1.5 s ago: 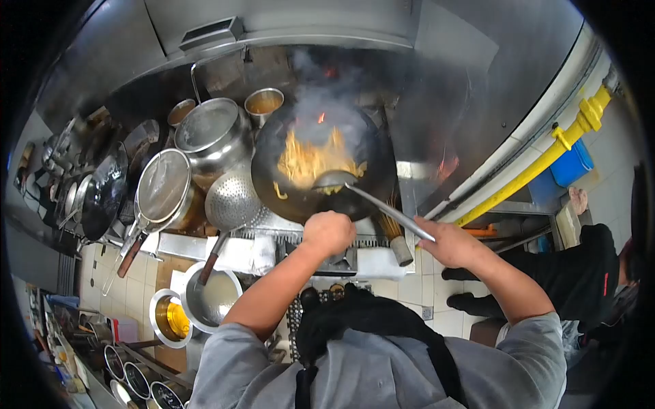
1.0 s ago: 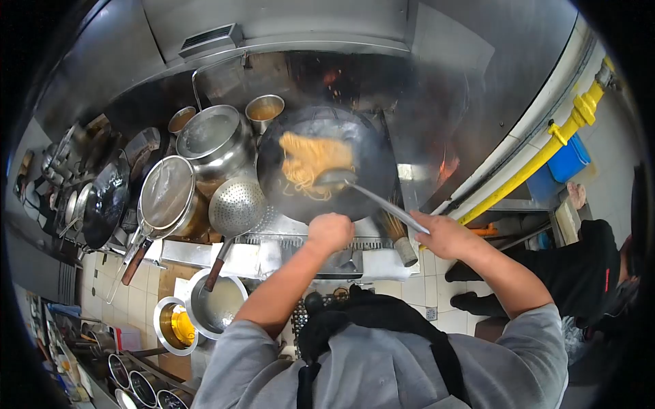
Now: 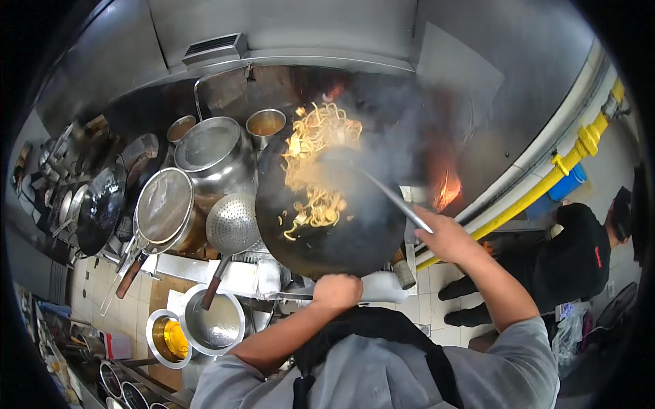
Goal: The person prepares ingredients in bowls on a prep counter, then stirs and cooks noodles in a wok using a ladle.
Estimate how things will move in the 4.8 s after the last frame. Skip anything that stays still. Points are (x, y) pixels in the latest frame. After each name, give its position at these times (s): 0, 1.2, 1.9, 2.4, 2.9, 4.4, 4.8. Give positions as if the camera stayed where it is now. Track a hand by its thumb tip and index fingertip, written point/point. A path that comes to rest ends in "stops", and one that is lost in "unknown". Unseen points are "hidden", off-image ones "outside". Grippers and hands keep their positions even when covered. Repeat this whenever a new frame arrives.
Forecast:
black wok with noodles: (331, 202) (323, 177) stops
long steel ladle: (376, 182) (344, 169) (350, 185) (360, 178) (357, 216) (217, 369) (235, 321)
left hand: (359, 273)/(346, 280) (320, 263)/(313, 247) (298, 272)/(293, 261) (305, 288)/(299, 275) (327, 361)/(319, 355) outside outside
right hand: (416, 231)/(414, 206) (370, 207)/(374, 193) (381, 219)/(381, 204) (392, 223)/(390, 204) (393, 277)/(385, 251) (259, 384)/(249, 380) (306, 340)/(276, 342)

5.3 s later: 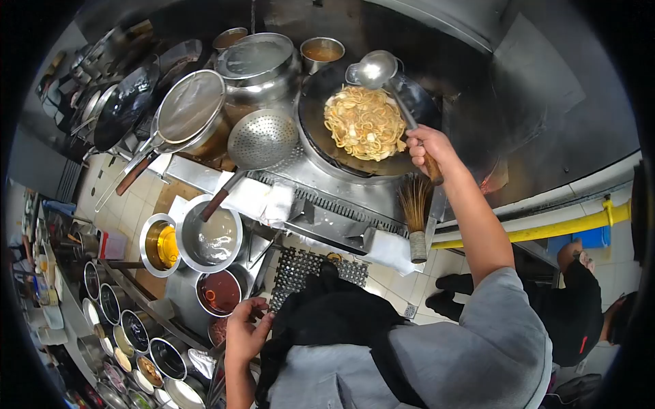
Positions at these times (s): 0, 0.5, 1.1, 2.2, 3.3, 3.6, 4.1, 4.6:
long steel ladle: (401, 106) (427, 129) (409, 120) (406, 142) (364, 90) (364, 118) (430, 168) (441, 165)
left hand: (270, 317)/(263, 305) (292, 260)/(289, 247) (290, 207)/(293, 193) (280, 221)/(279, 208) (231, 206)/(231, 193) (263, 212)/(263, 197) (337, 279)/(339, 272) (364, 274)/(372, 263)
right hand: (409, 133)/(414, 133) (436, 174)/(437, 163) (407, 163)/(418, 148) (438, 214)/(439, 182) (369, 133)/(377, 114) (384, 163)/(389, 136) (472, 243)/(469, 204) (490, 227)/(481, 193)

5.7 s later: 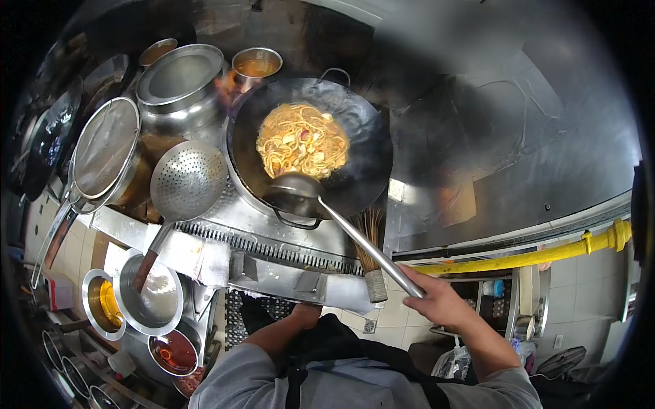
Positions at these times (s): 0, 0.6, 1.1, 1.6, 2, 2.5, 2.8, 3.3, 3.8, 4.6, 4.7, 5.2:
long steel ladle: (348, 228) (334, 199) (365, 186) (370, 185) (355, 184) (347, 175) (335, 162) (325, 171) (355, 180) (365, 170) (365, 168) (358, 175)
left hand: (314, 317)/(318, 302) (316, 312)/(320, 301) (312, 317)/(319, 303) (314, 316)/(320, 298) (313, 318)/(320, 300) (314, 320)/(320, 301) (314, 324)/(322, 305) (315, 311)/(319, 300) (313, 313)/(321, 297) (312, 318)/(321, 301) (312, 318)/(322, 302) (294, 340)/(297, 326)
right hand: (407, 298)/(402, 263) (370, 268)/(368, 231) (389, 260)/(394, 225) (393, 257)/(399, 226) (380, 246)/(384, 216) (365, 234)/(370, 207) (354, 220)/(358, 190) (357, 225)/(357, 193) (380, 243)/(382, 209) (382, 235)/(388, 204) (382, 230)/(388, 199) (370, 233)/(376, 205)

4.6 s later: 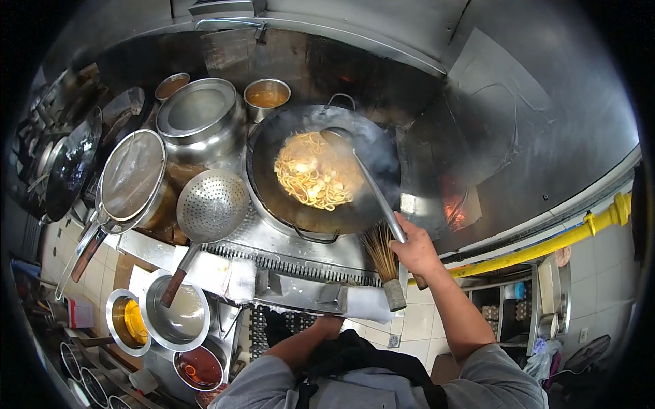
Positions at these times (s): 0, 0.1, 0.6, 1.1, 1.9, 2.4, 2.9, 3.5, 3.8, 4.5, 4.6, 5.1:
black wok with noodles: (323, 169) (323, 169) (323, 169) (323, 169) (323, 169) (324, 191) (327, 188) (323, 199) (324, 182) (326, 183) (323, 202) (322, 170)
long steel ladle: (374, 186) (373, 184) (368, 191) (362, 173) (338, 183) (387, 223) (385, 228) (389, 225) (374, 226) (377, 223) (384, 212) (385, 227)
left hand: (335, 331)/(343, 314) (335, 331)/(344, 315) (318, 349)/(320, 337) (297, 330)/(300, 309) (310, 272)/(316, 254) (355, 262)/(340, 263) (352, 287)/(338, 289) (350, 299)/(336, 302) (354, 280)/(344, 282) (351, 277)/(336, 278) (346, 299)/(332, 301) (344, 247)/(331, 251)
right hand: (394, 243)/(398, 215) (394, 239)/(398, 211) (383, 243)/(387, 217) (376, 231)/(382, 204) (379, 241)/(374, 211) (427, 292)/(423, 256) (423, 287)/(417, 250) (429, 284)/(420, 246) (415, 278)/(406, 243) (419, 276)/(409, 241) (426, 275)/(418, 238) (431, 285)/(425, 251)

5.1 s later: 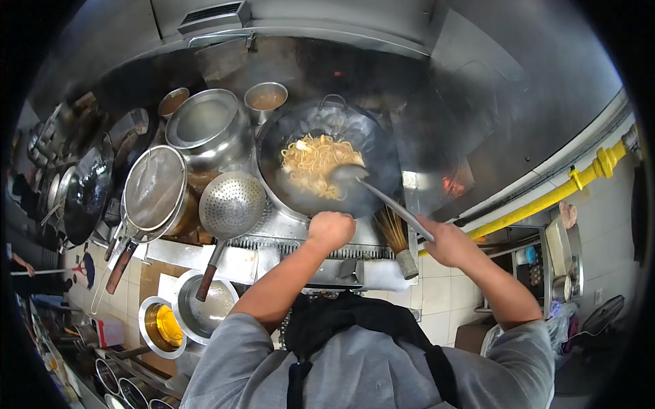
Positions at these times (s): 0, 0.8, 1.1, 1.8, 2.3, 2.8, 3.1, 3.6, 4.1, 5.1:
long steel ladle: (387, 200) (361, 160) (368, 159) (390, 171) (367, 186) (357, 172) (358, 172) (353, 169) (379, 206) (375, 225)
left hand: (354, 223)/(344, 228) (351, 218)/(344, 222) (349, 218)/(342, 225) (351, 218)/(340, 225) (348, 219)/(338, 225) (348, 218)/(338, 224) (348, 218)/(338, 225) (349, 218)/(338, 225) (342, 236)/(334, 224) (306, 272)/(299, 263)
right hand: (433, 247)/(424, 218) (372, 196)/(377, 177) (383, 195)/(384, 172) (431, 214)/(417, 187) (409, 225)/(397, 198) (391, 210)/(382, 183) (390, 211)/(383, 187) (371, 214)/(374, 191) (420, 249)/(413, 220) (416, 264)/(405, 236)

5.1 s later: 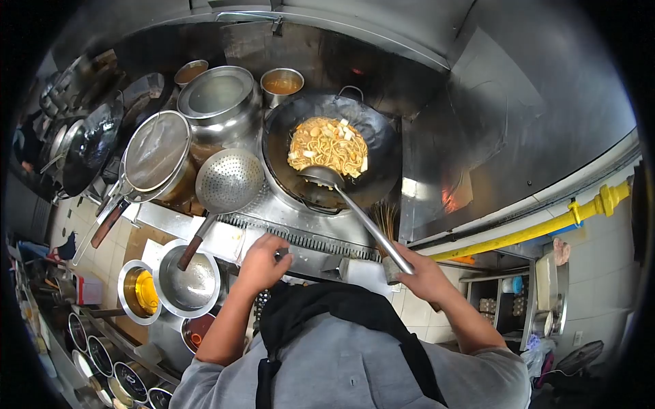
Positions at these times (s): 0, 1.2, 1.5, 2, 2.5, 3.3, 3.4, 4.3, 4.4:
long steel ladle: (366, 222) (369, 164) (364, 165) (364, 154) (344, 163) (379, 216) (364, 207) (361, 167) (358, 171)
left hand: (290, 257)/(284, 247) (276, 257)/(273, 248) (275, 259)/(272, 249) (276, 268)/(272, 257) (302, 273)/(300, 262) (308, 268)/(304, 255) (319, 268)/(315, 254) (291, 380)/(280, 371) (277, 392)/(266, 383)
right hand: (401, 269)/(394, 238) (374, 204)/(378, 185) (378, 203)/(383, 182) (385, 190)/(384, 165) (385, 198)/(372, 170) (430, 275)/(424, 242) (407, 265)/(402, 233) (379, 209)/(378, 184) (378, 214)/(376, 188)

